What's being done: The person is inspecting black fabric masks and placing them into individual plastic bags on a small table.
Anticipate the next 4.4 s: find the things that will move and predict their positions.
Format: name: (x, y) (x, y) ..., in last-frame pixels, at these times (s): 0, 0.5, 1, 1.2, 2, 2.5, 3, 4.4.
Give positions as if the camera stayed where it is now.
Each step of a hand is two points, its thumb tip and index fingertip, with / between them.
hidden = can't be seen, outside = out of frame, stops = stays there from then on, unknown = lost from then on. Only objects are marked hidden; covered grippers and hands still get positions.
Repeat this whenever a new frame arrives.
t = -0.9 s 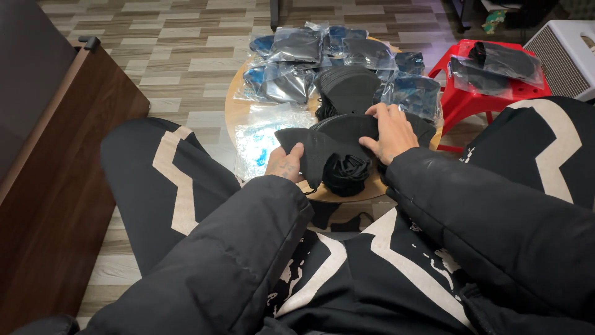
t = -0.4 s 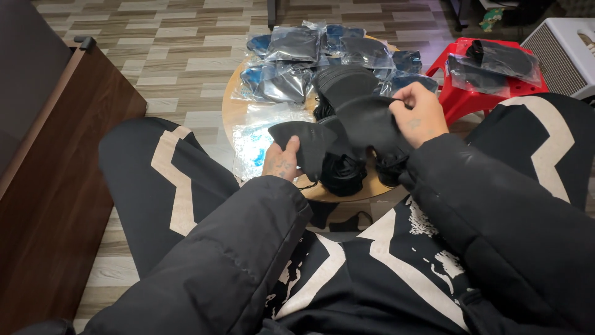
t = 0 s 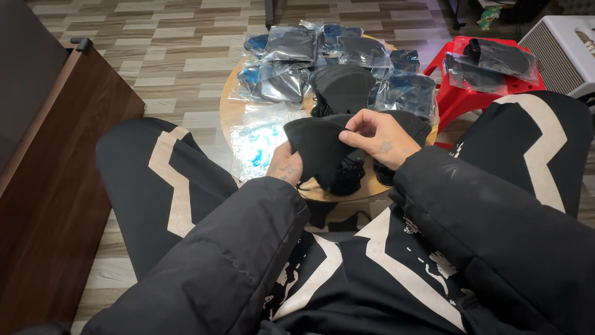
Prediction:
small stack of black fabric masks: (311, 155) (320, 151) (329, 149) (329, 149) (304, 147) (305, 148) (300, 139) (330, 152)
black fabric mask: hidden hidden hidden hidden (344, 131) (346, 129) (354, 124) (332, 150)
left hand: (314, 139)/(310, 141) (307, 122)/(305, 139) (296, 115)/(307, 108) (293, 116)/(308, 109) (297, 138)/(291, 145) (297, 140)/(293, 147) (294, 130)/(288, 139) (310, 113)/(322, 117)
right hand: (342, 136)/(348, 132) (343, 134)/(348, 124) (348, 125)/(342, 131) (348, 125)/(342, 131) (358, 142)/(365, 119) (365, 123)/(373, 115) (380, 113)/(381, 109) (345, 127)/(341, 131)

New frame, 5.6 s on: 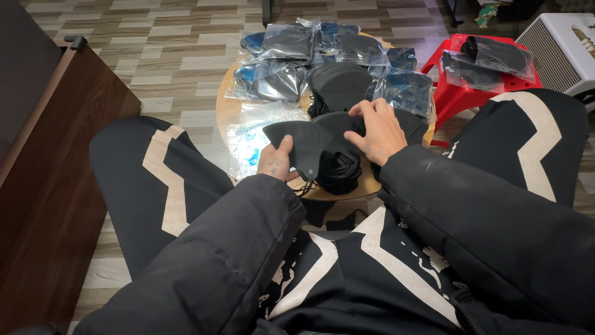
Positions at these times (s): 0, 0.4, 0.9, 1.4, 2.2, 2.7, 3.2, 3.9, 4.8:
small stack of black fabric masks: (298, 145) (302, 146) (301, 146) (307, 151) (321, 149) (327, 146) (321, 142) (302, 143) (301, 143)
black fabric mask: (337, 128) (337, 128) (344, 118) (321, 146) (326, 147) (328, 144) (321, 141) hidden hidden
left hand: (290, 136)/(284, 144) (292, 137)/(287, 144) (290, 137)/(286, 145) (303, 126)/(303, 134) (307, 121)/(303, 137) (292, 112)/(307, 103) (315, 125)/(313, 134) (292, 133)/(290, 140) (289, 135)/(291, 137)
right hand: (348, 136)/(353, 118) (354, 137)/(362, 113) (364, 108)/(363, 104) (337, 134)/(332, 133) (339, 125)/(341, 123) (339, 124)/(336, 132) (335, 117)/(334, 125) (353, 134)/(362, 112) (366, 108)/(363, 109)

